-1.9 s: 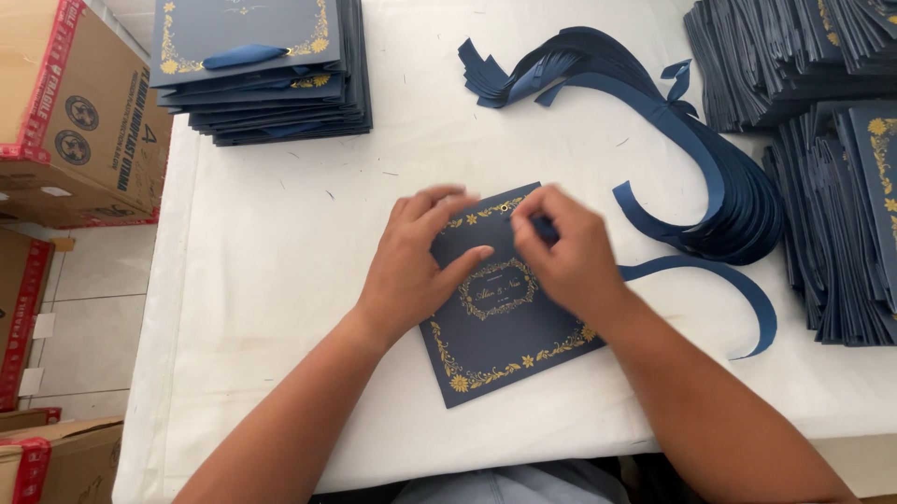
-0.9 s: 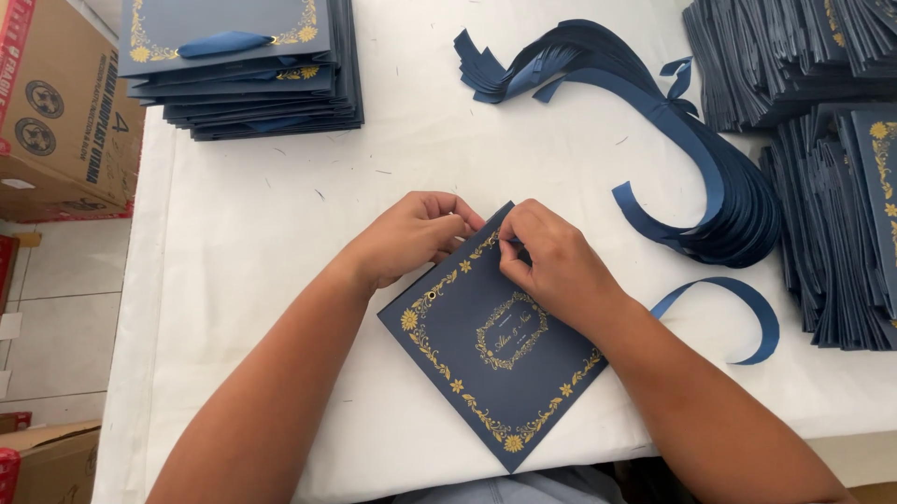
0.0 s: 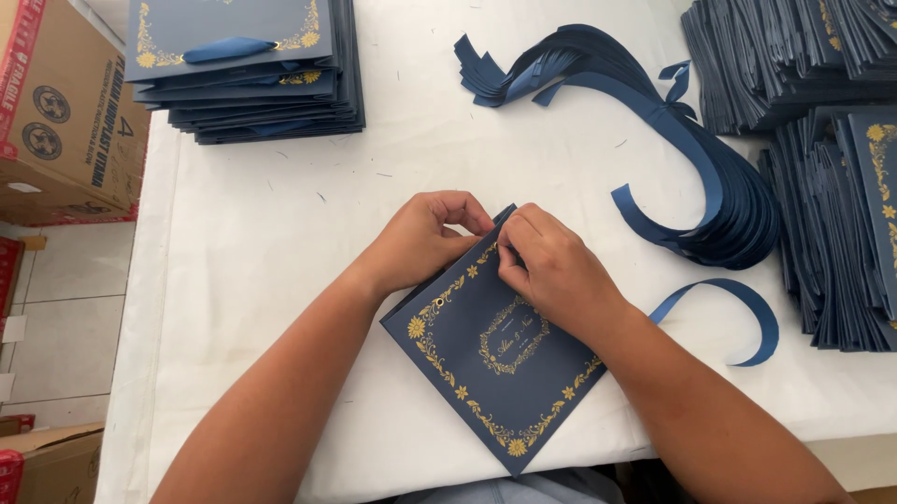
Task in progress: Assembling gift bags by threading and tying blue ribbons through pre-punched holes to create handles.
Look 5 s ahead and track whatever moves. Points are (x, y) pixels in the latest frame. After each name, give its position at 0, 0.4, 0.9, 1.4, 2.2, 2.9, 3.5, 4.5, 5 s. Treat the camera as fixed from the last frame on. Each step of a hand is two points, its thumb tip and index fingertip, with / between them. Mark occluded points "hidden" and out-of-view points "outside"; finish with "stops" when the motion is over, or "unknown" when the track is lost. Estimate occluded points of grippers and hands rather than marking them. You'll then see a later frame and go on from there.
navy gift bag with gold floral print: (510, 336) (507, 334) (506, 333) (507, 328) (481, 331) (479, 339) (500, 329) (535, 326) (537, 345)
blue satin ribbon: (690, 287) (689, 288) (689, 290) (687, 293) (636, 262) (649, 237) (535, 71) (397, 248) (421, 250)
left hand: (488, 246)/(490, 234) (488, 244)/(492, 232) (493, 241)/(490, 227) (471, 232)/(487, 220) (457, 202)/(456, 186) (441, 236)/(459, 235) (470, 232)/(470, 211) (274, 156)/(288, 144) (349, 250)/(347, 219)
right hand: (502, 244)/(507, 247) (498, 244)/(506, 249) (494, 242)/(503, 246) (512, 221)/(503, 195) (512, 213)/(497, 196) (521, 250)/(520, 232) (555, 95)/(539, 91) (525, 256)/(523, 199) (498, 262)/(467, 225)

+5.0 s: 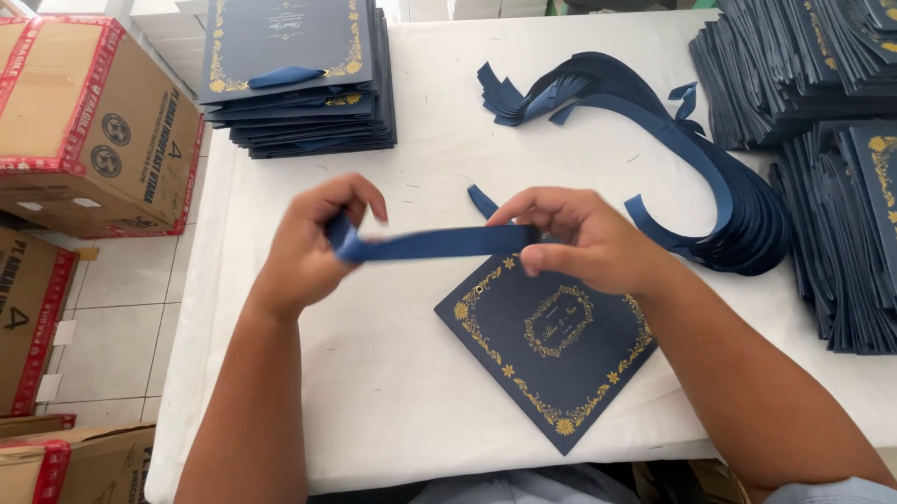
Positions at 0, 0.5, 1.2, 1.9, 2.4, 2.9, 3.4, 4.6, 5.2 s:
blue satin ribbon: (448, 242) (517, 241) (516, 277) (521, 299) (526, 321) (531, 328) (522, 324) (518, 320) (506, 305)
left hand: (385, 241)/(384, 215) (445, 254)/(443, 270) (476, 254)/(484, 226) (489, 267)/(495, 240) (486, 262)/(493, 252) (489, 261)/(494, 251) (483, 269)/(489, 260) (479, 266)/(492, 262) (486, 258)/(492, 250)
right hand: (517, 252)/(489, 222) (558, 221)/(543, 192) (493, 273)/(495, 253) (507, 255)/(504, 247) (499, 261)/(500, 254) stops

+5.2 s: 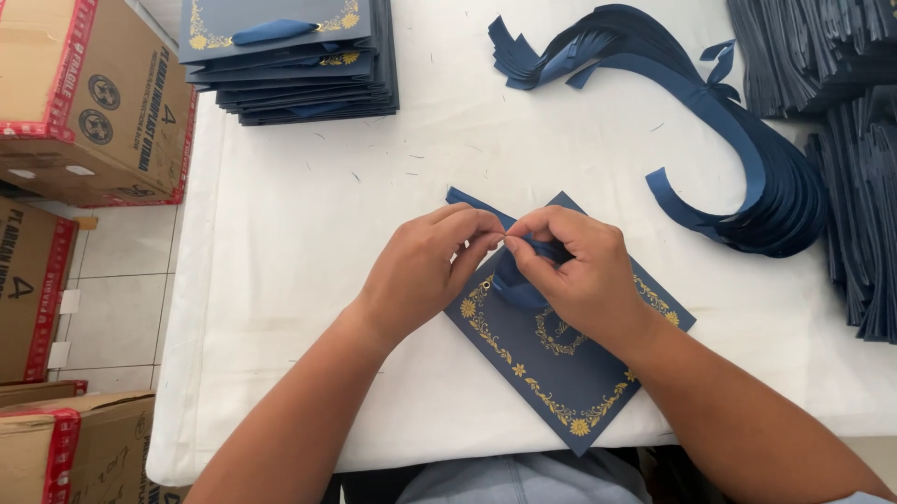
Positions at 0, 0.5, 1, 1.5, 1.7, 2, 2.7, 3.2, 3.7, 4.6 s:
navy gift bag with gold floral print: (568, 321) (568, 321) (565, 320) (565, 309) (566, 309) (563, 311) (564, 308) (571, 305) (570, 313) (526, 353)
blue satin ribbon: (516, 290) (516, 292) (508, 229) (609, 257) (562, 251) (574, 234) (585, 245) (599, 246) (525, 287) (499, 283)
left hand: (496, 239)/(502, 230) (494, 231)/(499, 228) (480, 297)/(467, 273) (484, 274)/(477, 273) (486, 274)/(482, 272) (474, 271)/(492, 269) (481, 286)/(506, 271) (493, 277)/(509, 257) (478, 272)/(505, 265) (351, 181)/(359, 156)
right hand: (512, 236)/(513, 238) (512, 233)/(514, 233) (506, 265)/(508, 267) (790, 159)/(800, 179) (540, 346)/(546, 348) (509, 277)/(511, 274) (504, 283)/(510, 289) (509, 285)/(512, 286) (522, 260)/(510, 249) (506, 256)/(506, 260)

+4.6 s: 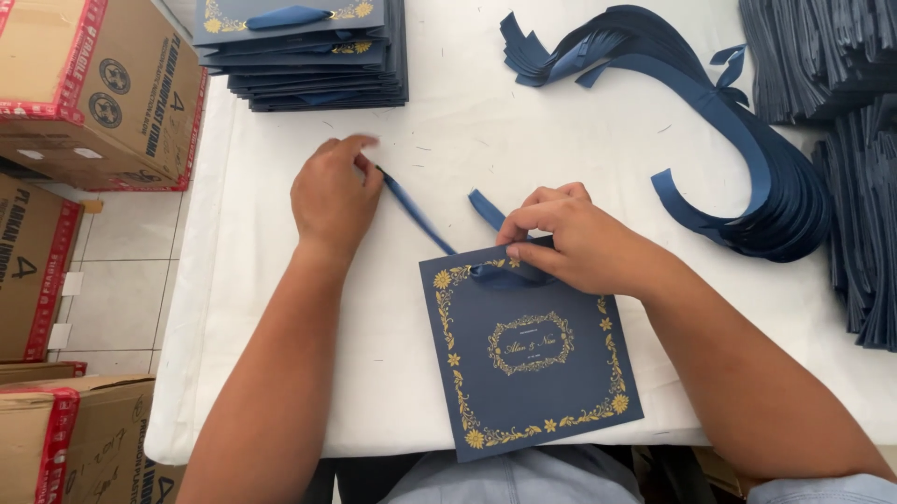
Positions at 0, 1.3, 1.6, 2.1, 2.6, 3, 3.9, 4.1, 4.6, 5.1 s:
navy gift bag with gold floral print: (530, 346) (532, 357) (541, 341) (533, 339) (535, 339) (536, 343) (536, 350) (538, 344) (549, 347) (549, 347)
blue satin ribbon: (505, 277) (522, 282) (523, 281) (522, 262) (527, 261) (522, 258) (523, 265) (541, 228) (546, 225) (519, 268)
left hand: (362, 170)/(370, 146) (490, 237)/(437, 255) (503, 232)/(471, 242) (489, 217)/(472, 245) (517, 246)/(488, 233) (527, 309)/(516, 245) (533, 207)/(500, 193) (556, 254)/(531, 243) (565, 261)/(541, 221) (488, 142)/(487, 143)
right hand: (514, 249)/(514, 253) (524, 241)/(533, 238) (540, 193)/(547, 196) (541, 182)/(547, 175) (524, 219)/(530, 223) (543, 190)/(545, 206) (531, 155)/(530, 157) (538, 149)/(536, 153) (543, 142)/(541, 145) (504, 145)/(502, 148)

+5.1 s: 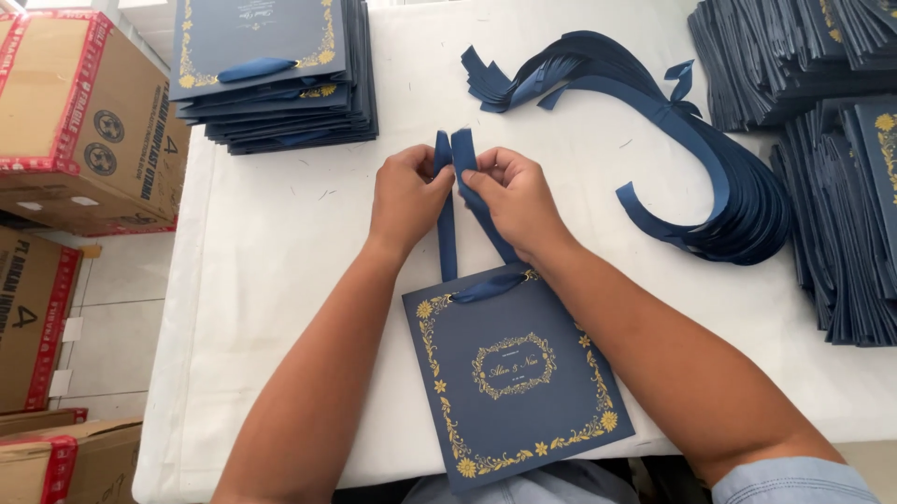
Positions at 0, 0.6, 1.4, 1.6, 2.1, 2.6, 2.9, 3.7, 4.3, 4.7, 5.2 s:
blue satin ribbon: (488, 287) (485, 287) (487, 284) (487, 283) (489, 282) (488, 281) (488, 281) (475, 281) (474, 276) stops
left hand: (449, 169)/(449, 170) (452, 159)/(467, 148) (449, 148)/(453, 144) (443, 145)/(444, 143) (455, 152)/(458, 146) (457, 177)/(458, 158) (455, 165)/(449, 163) (435, 141)/(437, 151) (427, 137)/(430, 144) (425, 133)/(429, 145) (430, 141)/(430, 151)
right hand: (462, 171)/(461, 174) (467, 162)/(469, 179) (458, 170)/(467, 166) (454, 174)/(462, 167) (468, 159)/(467, 163) (461, 174)/(463, 178) (444, 193)/(463, 150) (439, 193)/(454, 186) (442, 182)/(450, 180) (437, 188)/(458, 172) (436, 192)/(448, 191)

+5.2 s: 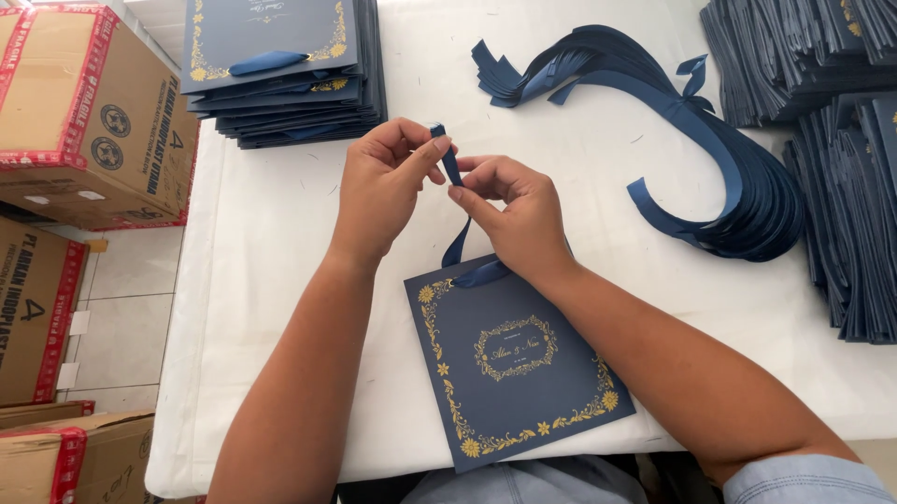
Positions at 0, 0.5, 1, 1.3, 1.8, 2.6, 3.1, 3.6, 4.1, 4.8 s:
navy gift bag with gold floral print: (514, 350) (514, 350) (507, 341) (502, 319) (513, 268) (506, 275) (511, 278) (512, 277) (519, 278) (507, 287)
blue satin ribbon: (482, 273) (484, 273) (459, 237) (463, 208) (469, 164) (461, 183) (468, 171) (471, 172) (478, 174) (469, 189)
left hand: (446, 139)/(445, 149) (440, 133)/(446, 142) (421, 125)/(421, 136) (397, 118)/(393, 126) (449, 139)/(443, 149) (438, 196)/(425, 123) (450, 175)/(455, 90) (452, 169)/(437, 87) (464, 172)/(453, 101) (434, 157)/(400, 84)
right hand: (451, 190)/(462, 188) (448, 186)/(454, 182) (462, 187)/(455, 195) (442, 204)/(444, 223) (464, 166)/(461, 130) (464, 179)/(470, 194) (470, 175)/(476, 194) (468, 184)/(471, 192) (473, 177)/(485, 192) (470, 173)/(470, 174)

